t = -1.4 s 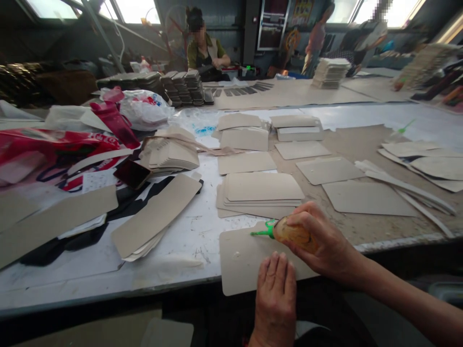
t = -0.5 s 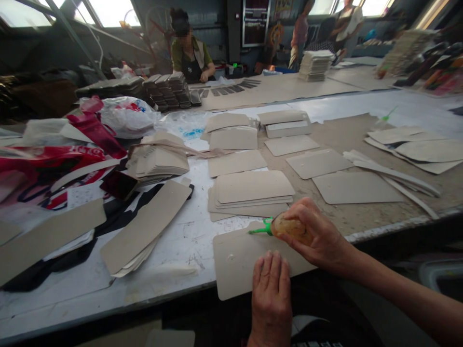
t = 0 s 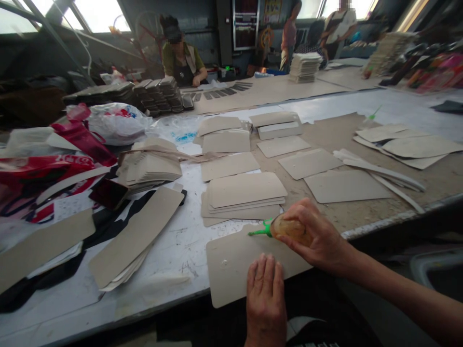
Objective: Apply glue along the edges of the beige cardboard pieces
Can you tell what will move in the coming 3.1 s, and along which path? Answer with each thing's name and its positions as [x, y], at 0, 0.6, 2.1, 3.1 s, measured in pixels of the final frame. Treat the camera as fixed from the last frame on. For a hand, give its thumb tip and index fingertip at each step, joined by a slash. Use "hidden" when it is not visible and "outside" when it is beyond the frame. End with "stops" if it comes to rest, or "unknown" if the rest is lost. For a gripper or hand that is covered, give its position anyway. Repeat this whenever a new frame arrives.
glue bottle with green nozzle: [288, 229] [307, 225] [312, 224] [288, 229]
right hand: [283, 233]/[283, 225] [301, 229]/[303, 221] [305, 226]/[310, 217] [279, 230]/[284, 220]

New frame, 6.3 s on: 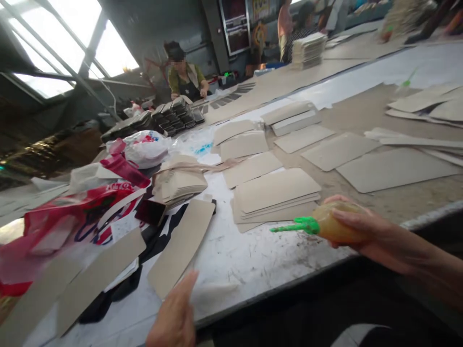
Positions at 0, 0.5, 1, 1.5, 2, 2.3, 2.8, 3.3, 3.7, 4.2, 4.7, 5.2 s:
glue bottle with green nozzle: [337, 224] [440, 214] [441, 211] [359, 231] [329, 237] [337, 237] [327, 241] [333, 239] [398, 213] [406, 216] [387, 214] [396, 212]
beige cardboard piece: [279, 190] [283, 188] [306, 219] [316, 231] [305, 237] [305, 237] [305, 237] [305, 237] [304, 244] [298, 245] stops
left hand: [189, 292]/[190, 272] [271, 211]/[269, 198] [292, 255]/[296, 241] [315, 289]/[319, 268] [316, 288]/[318, 268] [318, 287]/[318, 268] [317, 289]/[318, 268] [317, 286]/[317, 267] [304, 291]/[308, 275] [330, 269]/[329, 248] [325, 270]/[331, 249] [321, 271]/[327, 250]
right hand: [332, 211]/[326, 212] [439, 204]/[412, 205] [443, 202]/[420, 200] [352, 237]/[351, 219] [325, 244]/[323, 233] [334, 245]/[332, 234] [324, 250]/[321, 240] [328, 246]/[325, 238] [390, 218]/[396, 200] [395, 223]/[399, 209] [377, 221]/[380, 208] [386, 217]/[388, 206]

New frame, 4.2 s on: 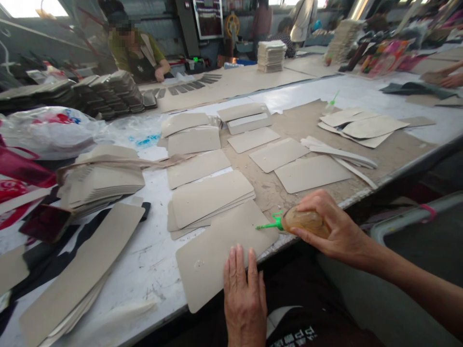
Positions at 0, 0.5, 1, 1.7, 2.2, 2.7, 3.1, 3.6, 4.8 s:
glue bottle with green nozzle: [302, 222] [291, 220] [297, 218] [218, 254] [205, 252] [228, 239] [251, 227] [278, 217] [218, 246]
beige cardboard piece: [227, 251] [227, 251] [227, 251] [228, 264] stops
left hand: [252, 271]/[252, 252] [248, 272]/[253, 252] [244, 274]/[251, 253] [243, 292]/[249, 270] [246, 293]/[250, 273] [241, 295]/[248, 269] [241, 294]/[249, 268] [242, 292]/[249, 266] [241, 295]/[248, 271]
right hand: [296, 228]/[298, 215] [284, 226]/[286, 215] [291, 223]/[291, 213] [216, 260]/[211, 249] [206, 257]/[198, 252] [228, 242]/[221, 239] [251, 233]/[244, 227] [277, 223]/[272, 212] [217, 249]/[211, 243]

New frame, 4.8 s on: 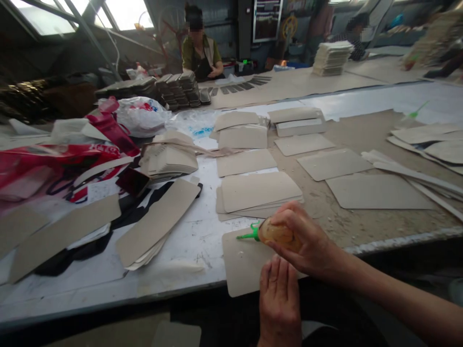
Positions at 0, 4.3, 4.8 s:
glue bottle with green nozzle: [278, 233] [335, 232] [293, 238]
beige cardboard piece: [260, 191] [282, 232] [273, 235]
left hand: [285, 288]/[293, 269] [267, 275]/[268, 257] [264, 282]/[270, 263]
right hand: [275, 236]/[273, 228] [328, 232]/[331, 219] [289, 242]/[291, 233]

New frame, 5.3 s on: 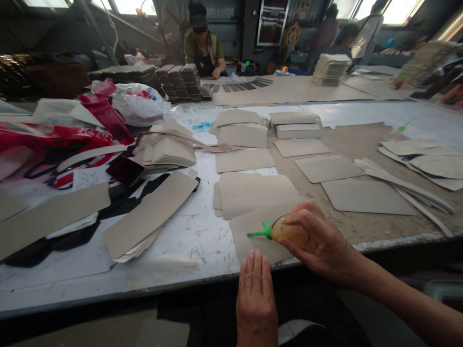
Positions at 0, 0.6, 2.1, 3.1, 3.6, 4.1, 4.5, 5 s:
glue bottle with green nozzle: [290, 232] [354, 220] [365, 225] [314, 233] [272, 232] [273, 229] [298, 226] [289, 227]
beige cardboard piece: [270, 233] [279, 233] [271, 237] [267, 253] stops
left hand: [258, 279]/[266, 261] [257, 274]/[261, 261] [291, 262]/[302, 242] [289, 278]/[298, 260] [295, 271]/[297, 258] [294, 274]/[295, 258] stops
right hand: [286, 237]/[286, 228] [345, 223]/[355, 210] [354, 226]/[359, 217] [309, 236]/[314, 225] [269, 234]/[267, 228] [272, 233]/[268, 226] [294, 229]/[292, 222] [286, 233]/[284, 223]

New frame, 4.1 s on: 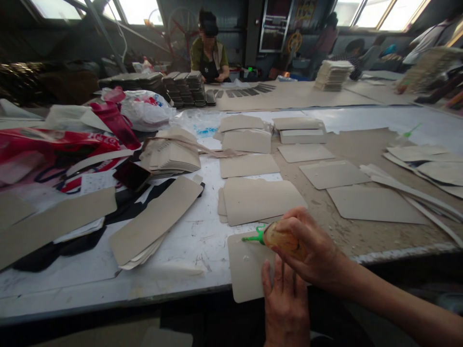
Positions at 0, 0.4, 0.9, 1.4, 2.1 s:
glue bottle with green nozzle: [281, 238] [305, 236] [297, 237] [311, 235] [355, 234]
left hand: [301, 284]/[302, 267] [299, 286]/[302, 269] [301, 288]/[302, 269] [300, 288]/[302, 268] [290, 285]/[300, 266]
right hand: [279, 242]/[276, 235] [301, 239]/[299, 231] [293, 242]/[291, 233] [308, 240]/[306, 232] [348, 238]/[349, 228]

